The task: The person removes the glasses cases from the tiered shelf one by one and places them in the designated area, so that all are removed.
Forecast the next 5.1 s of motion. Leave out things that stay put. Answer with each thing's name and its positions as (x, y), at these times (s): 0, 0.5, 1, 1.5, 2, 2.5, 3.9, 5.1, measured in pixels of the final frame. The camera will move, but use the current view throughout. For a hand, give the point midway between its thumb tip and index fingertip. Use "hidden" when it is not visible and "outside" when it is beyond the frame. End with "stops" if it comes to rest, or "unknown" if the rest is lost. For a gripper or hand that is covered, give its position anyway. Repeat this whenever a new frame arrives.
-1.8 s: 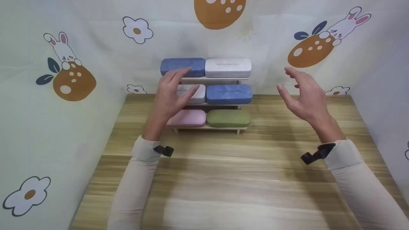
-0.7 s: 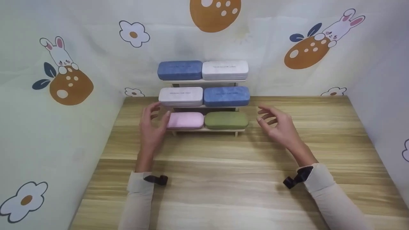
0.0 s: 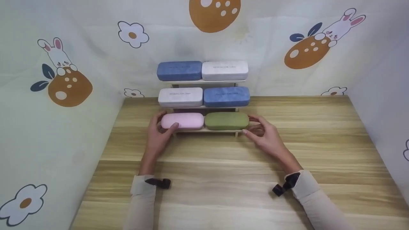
green glasses case: (227, 121) (227, 121) (227, 120) (228, 121) (236, 124) (244, 124) (265, 112) (262, 101)
right hand: (243, 125) (239, 123) (236, 122) (238, 123) (246, 126) (254, 127) (274, 114) (271, 103)

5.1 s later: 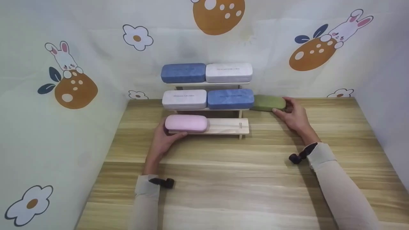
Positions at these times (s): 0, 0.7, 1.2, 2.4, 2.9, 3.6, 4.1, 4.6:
right hand: (275, 105) (276, 103) (278, 103) (242, 122) (219, 127) (201, 126) (195, 125) (197, 124)

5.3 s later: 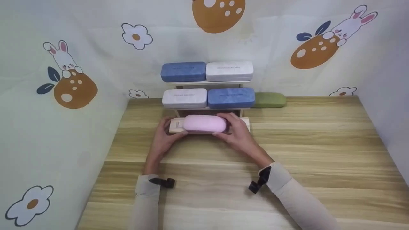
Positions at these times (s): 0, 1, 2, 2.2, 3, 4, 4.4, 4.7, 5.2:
pink glasses case: (205, 123) (229, 125) (262, 121) (265, 120) (281, 115) (309, 106) (313, 105) (311, 106) (310, 102)
right hand: (212, 126) (239, 128) (273, 124) (276, 123) (292, 118) (321, 108) (325, 105) (324, 108) (323, 103)

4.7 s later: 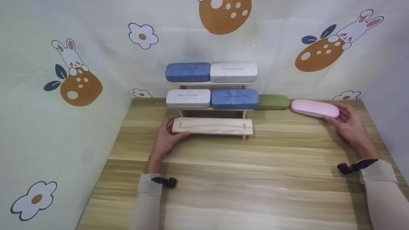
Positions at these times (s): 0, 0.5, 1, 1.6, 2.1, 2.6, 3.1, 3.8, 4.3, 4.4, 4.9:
right hand: (327, 111) (327, 106) (327, 104) (329, 105) (323, 102) (293, 99) (266, 101) (249, 99) (248, 99) (249, 100) (252, 103)

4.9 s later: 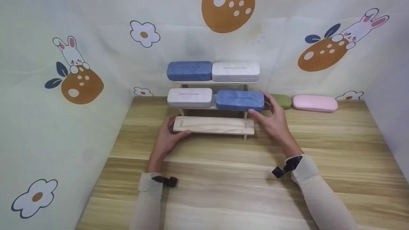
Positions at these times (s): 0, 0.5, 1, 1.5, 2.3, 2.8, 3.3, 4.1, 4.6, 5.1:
blue glasses case: (240, 100) (249, 105) (266, 106) (278, 105) (275, 117) stops
right hand: (254, 103) (263, 106) (279, 112) (291, 112) (287, 120) (285, 120) (284, 118) (285, 114) (268, 108) (248, 108)

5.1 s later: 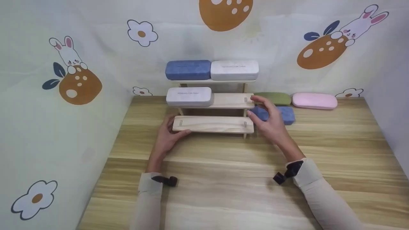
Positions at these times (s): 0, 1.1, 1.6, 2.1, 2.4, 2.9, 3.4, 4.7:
white glasses case: (189, 96) (189, 96) (189, 96) (189, 96) (189, 96) (195, 97) (199, 100) (225, 114)
right hand: (247, 107) (211, 102) (205, 99) (203, 97) (202, 97) (208, 99) (213, 103) (241, 116)

